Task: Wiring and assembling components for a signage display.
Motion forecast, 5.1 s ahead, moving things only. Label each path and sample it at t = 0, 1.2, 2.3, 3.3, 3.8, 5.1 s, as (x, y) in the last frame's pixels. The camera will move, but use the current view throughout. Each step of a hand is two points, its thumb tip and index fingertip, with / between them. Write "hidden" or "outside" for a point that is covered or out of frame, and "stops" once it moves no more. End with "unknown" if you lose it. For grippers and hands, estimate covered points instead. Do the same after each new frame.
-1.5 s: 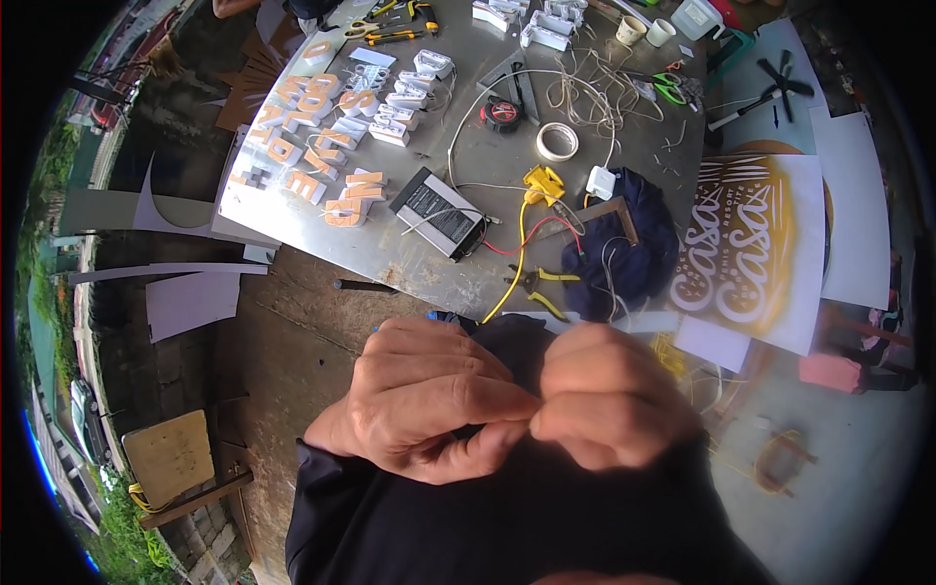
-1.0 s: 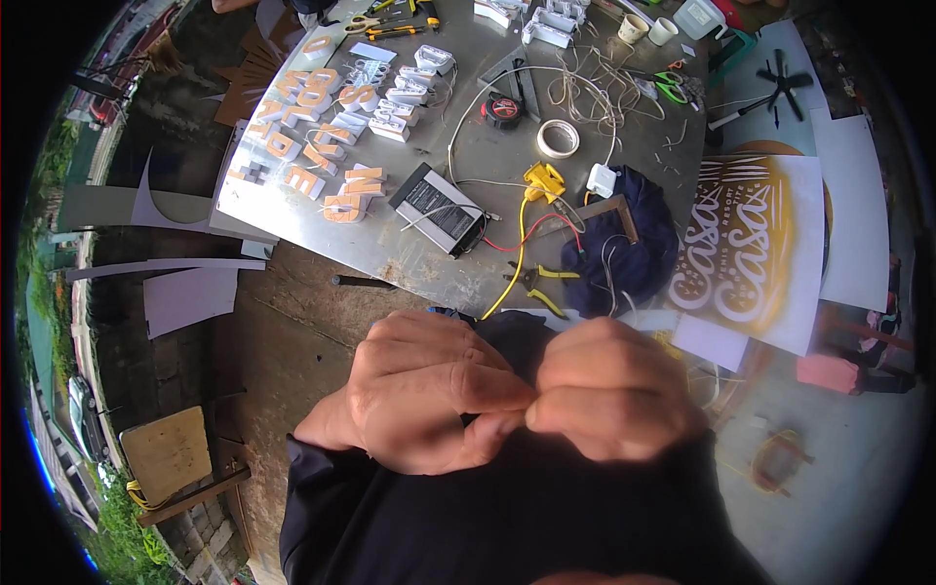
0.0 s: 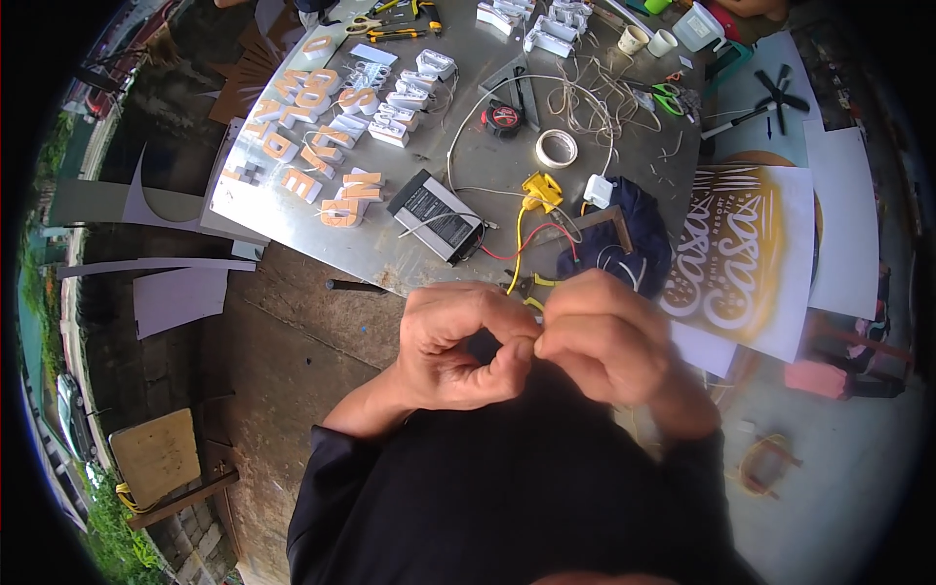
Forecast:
short thin white wire: (535, 341) (541, 341) (550, 408) (541, 424) (526, 403) (548, 327)
left hand: (534, 343)/(532, 337) (532, 339)/(544, 322) (513, 379)/(522, 371) (506, 360)/(512, 358) (505, 346)/(508, 342) (536, 308)/(541, 297)
right hand: (535, 348)/(542, 338) (545, 341)/(555, 331) (523, 392)/(537, 377) (518, 369)/(540, 361) (529, 351)/(528, 336) (562, 304)/(566, 299)

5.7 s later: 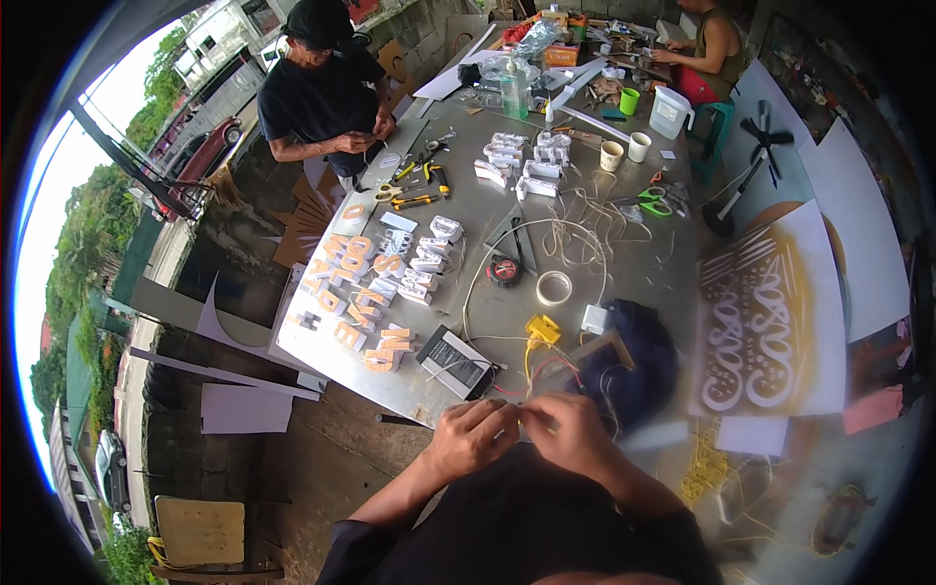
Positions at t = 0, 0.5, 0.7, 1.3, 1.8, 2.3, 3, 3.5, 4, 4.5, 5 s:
short thin white wire: (519, 414) (538, 420) (540, 421) hidden hidden hidden hidden (559, 429) (562, 437) (563, 434) (558, 429)
left hand: (509, 420)/(517, 410) (528, 433)/(537, 418) (532, 434)/(541, 417) (533, 435)/(546, 421) (544, 435)/(552, 428) (547, 440)/(551, 434) (550, 434)/(553, 423) (546, 435)/(553, 424) (551, 437)/(559, 426) (554, 428)/(556, 423) (547, 427)/(546, 423)
right hand: (527, 416)/(527, 408) (541, 424)/(532, 423) (544, 425)/(538, 424) (551, 425)/(551, 423) (555, 427)/(556, 429) (556, 430)/(562, 431) (555, 428)/(559, 432) (561, 439)/(569, 440) stops

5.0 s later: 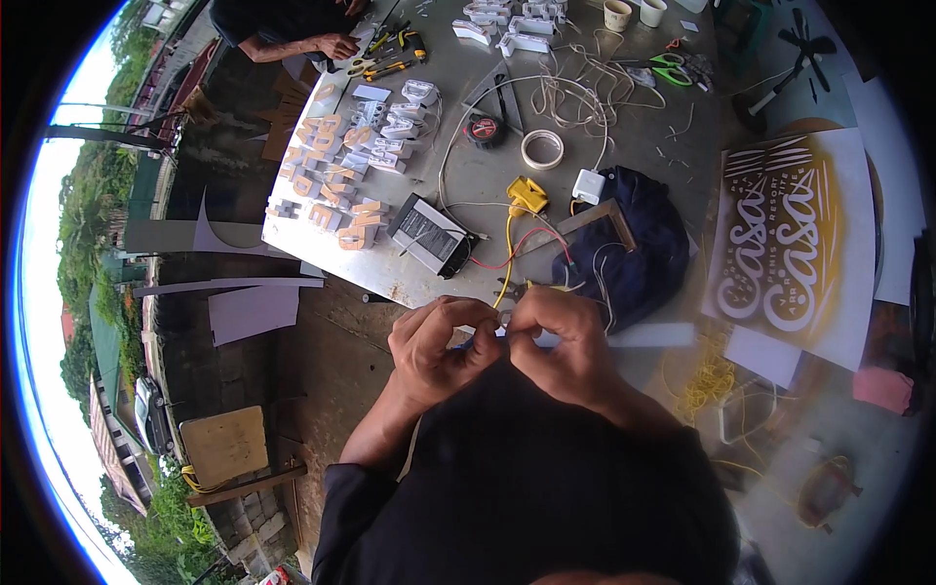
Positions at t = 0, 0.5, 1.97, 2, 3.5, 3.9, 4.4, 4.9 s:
short thin white wire: (502, 322) (494, 316) (489, 314) (488, 314) (495, 313) (498, 321) (495, 298) (485, 302)
left hand: (489, 318)/(484, 313) (501, 322)/(502, 306) (472, 306)/(474, 298) (469, 306)/(473, 297) (486, 304)/(506, 319) (501, 321)/(513, 322) (488, 301)/(502, 311) (471, 291)/(487, 300)
right hand: (517, 335)/(524, 334) (512, 329)/(514, 334) (504, 318)/(505, 327) (504, 319)/(505, 328) (513, 295)/(509, 279) (507, 302)/(503, 300) (507, 297)/(506, 292) (496, 304)/(501, 300)

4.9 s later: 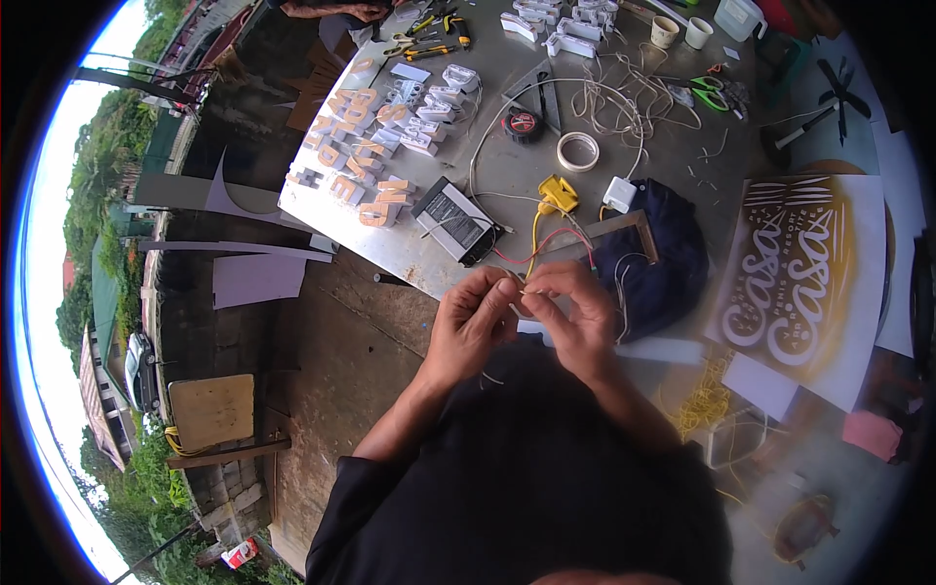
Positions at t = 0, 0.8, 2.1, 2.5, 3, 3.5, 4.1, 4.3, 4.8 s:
short thin white wire: (518, 292) (454, 288) (443, 255) (443, 261) (439, 302) hidden hidden hidden hidden
left hand: (506, 279)/(519, 291) (439, 270)/(447, 276) (438, 241)/(444, 245) (434, 252)/(444, 251) (434, 299)/(434, 300) (449, 318)/(450, 318) (453, 343)/(460, 333) (454, 349)/(464, 339) (442, 361)/(445, 352)
right hand: (529, 296)/(535, 292) (473, 296)/(468, 291) (456, 277)/(447, 271) (451, 274)/(445, 268) (452, 306)/(450, 303) (460, 321)/(457, 318) (467, 336)/(466, 332) (474, 350)/(474, 345) (471, 357)/(470, 351)

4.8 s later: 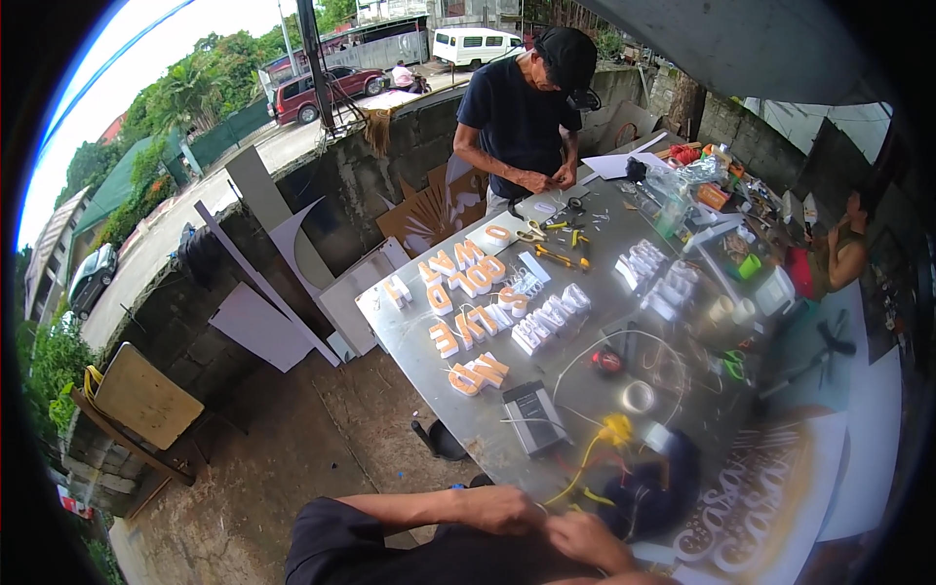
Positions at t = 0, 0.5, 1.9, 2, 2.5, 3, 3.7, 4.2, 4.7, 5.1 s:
short thin white wire: hidden (543, 509) (549, 494) (555, 499) (582, 506) (586, 508) (575, 494) hidden hidden hidden
left hand: (526, 531)/(530, 525) (531, 516)/(539, 508) (538, 497)/(536, 496) (543, 503)/(542, 504) (573, 507)/(569, 516) (581, 508)/(574, 510) (577, 493)/(568, 495) (573, 495)/(563, 497) (572, 492)/(562, 494) (561, 488)/(553, 490)
right hand: (551, 533)/(549, 528) (555, 519)/(549, 515) (560, 499)/(566, 498) (567, 500)/(574, 496) (586, 516)/(589, 512) (595, 512)/(593, 512) (578, 503)/(584, 497) (554, 512)/(572, 488) (560, 507)/(574, 485) (562, 511)/(578, 492)

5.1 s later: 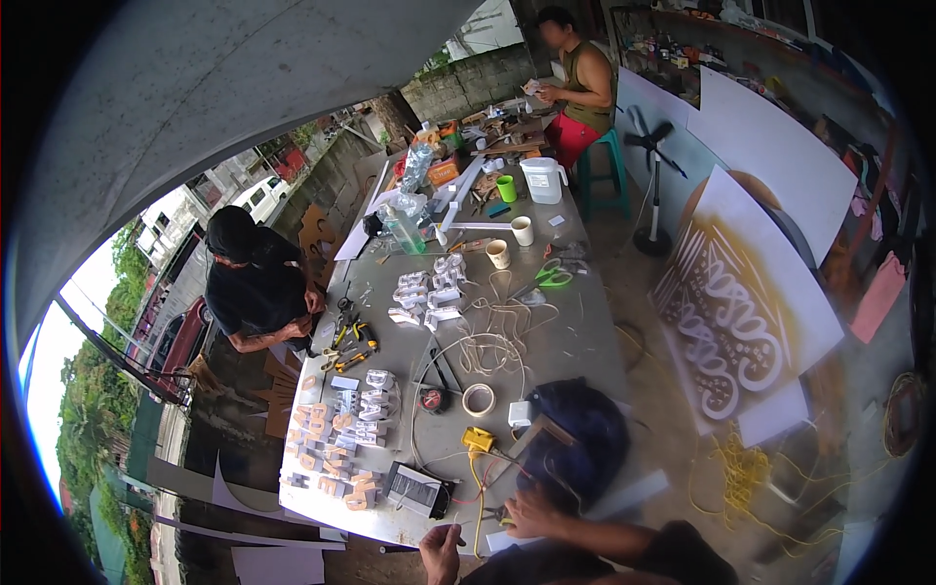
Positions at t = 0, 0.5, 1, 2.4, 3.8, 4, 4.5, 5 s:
short thin white wire: hidden hidden (434, 511) (414, 525) (436, 521) (431, 527) (448, 518) (480, 499)
yellow-handled cutting pliers: (502, 516) (532, 518) (505, 525) (322, 556) (464, 545) (425, 553) (428, 543) (513, 495)
left hand: (456, 527)/(459, 532) (452, 523)/(455, 527) (437, 513)/(445, 516) (408, 525)/(418, 525) (428, 521)/(431, 527) (425, 523)/(428, 527) (425, 522)/(434, 522) (463, 505)/(465, 504)
right hand: (510, 529)/(514, 504) (534, 526)/(544, 511) (524, 546)/(506, 526) (376, 572)/(359, 532) (473, 552)/(469, 545) (426, 571)/(420, 553) (426, 547)/(420, 530) (493, 509)/(499, 485)

